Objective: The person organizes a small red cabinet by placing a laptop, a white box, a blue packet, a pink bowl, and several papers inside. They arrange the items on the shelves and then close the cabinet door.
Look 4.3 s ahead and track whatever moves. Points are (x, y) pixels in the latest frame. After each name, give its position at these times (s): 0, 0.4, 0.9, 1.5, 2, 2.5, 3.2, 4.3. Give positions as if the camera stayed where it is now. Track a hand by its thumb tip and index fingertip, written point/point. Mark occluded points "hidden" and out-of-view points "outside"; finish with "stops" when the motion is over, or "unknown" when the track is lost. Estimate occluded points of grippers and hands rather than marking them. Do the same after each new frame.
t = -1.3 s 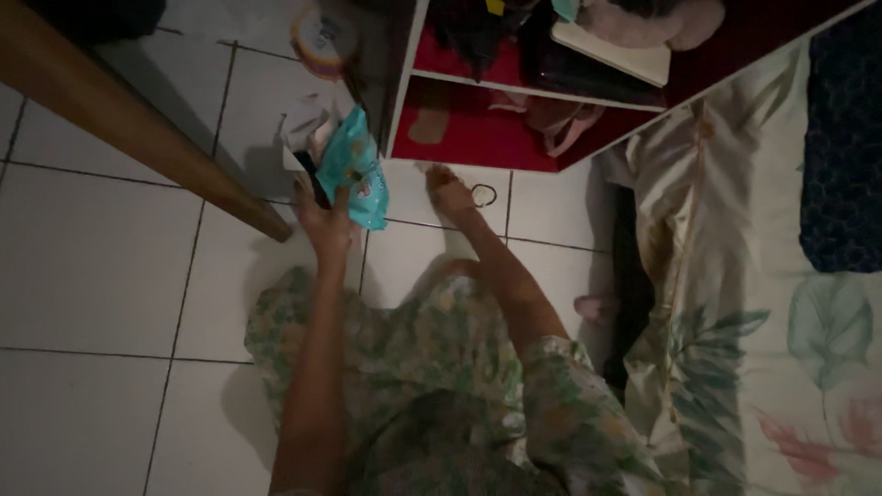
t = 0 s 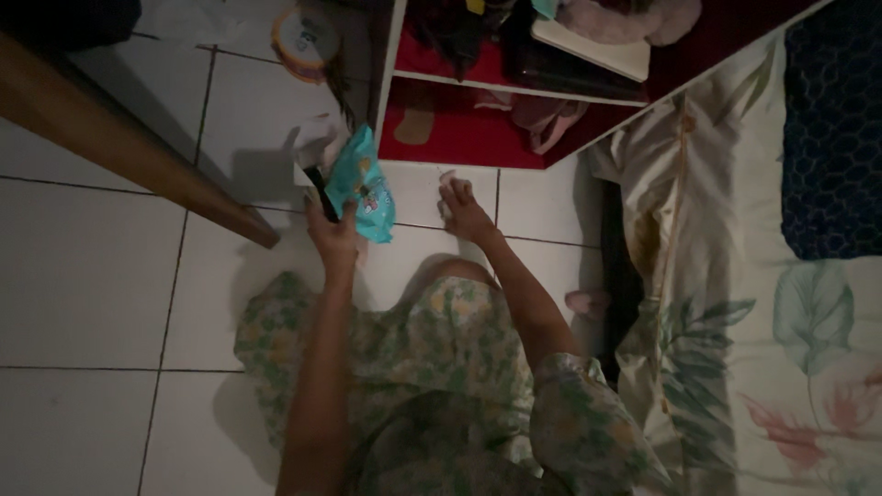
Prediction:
teal packet with bunch of papers: (351, 179) (367, 184) (386, 187) (444, 187) (470, 206) (473, 206) (461, 204) (650, 104)
crumpled beige scraps: (448, 179) (450, 183) (472, 197) (457, 189) (481, 212) (477, 212) (468, 213) (654, 111)
pale pink oval hair clip: (584, 300) (584, 300) (584, 300) (584, 300) (584, 300) (584, 300) (564, 303) (755, 31)
small bright pink clip: hidden hidden hidden (524, 298) hidden hidden hidden (744, 74)
left hand: (352, 201)/(323, 188) (367, 203)/(324, 192) (388, 206)/(358, 189) (441, 213)/(427, 193) (473, 219)/(461, 194) (474, 218)/(454, 193) (461, 220)/(442, 193) (650, 103)/(643, 90)
right hand: (442, 221)/(441, 184) (447, 212)/(445, 194) (462, 200)/(463, 186) (444, 219)/(460, 190) (517, 231)/(530, 206) (493, 292)/(509, 272) (554, 283)/(543, 294) (753, 39)/(724, 52)

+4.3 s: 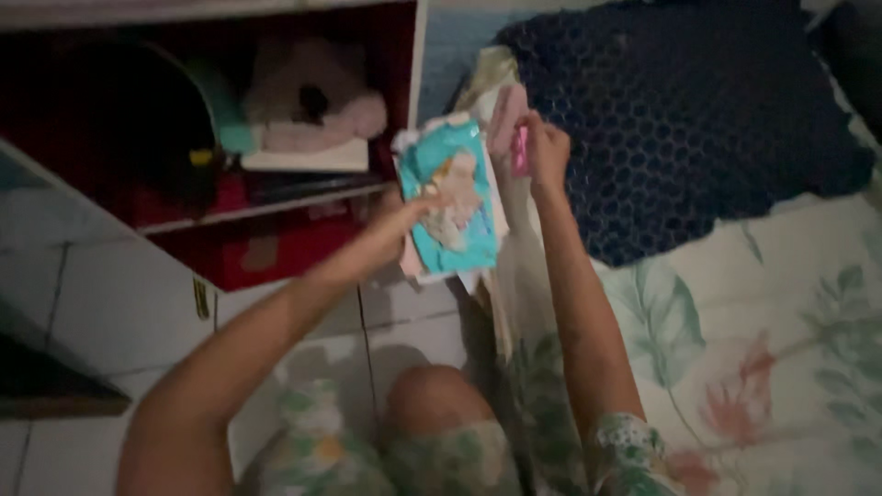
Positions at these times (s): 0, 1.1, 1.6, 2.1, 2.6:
teal packet with bunch of papers: (448, 197) (429, 58) outside outside outside
crumpled beige scraps: (453, 201) (442, 57) outside outside outside
pale pink oval hair clip: (507, 117) outside outside outside outside
small bright pink clip: (521, 149) outside (412, 50) hidden hidden
left hand: (441, 199)/(442, 184) (405, 17)/(402, 42) outside outside outside
right hand: (530, 112)/(516, 126) outside outside/(428, 40) outside outside

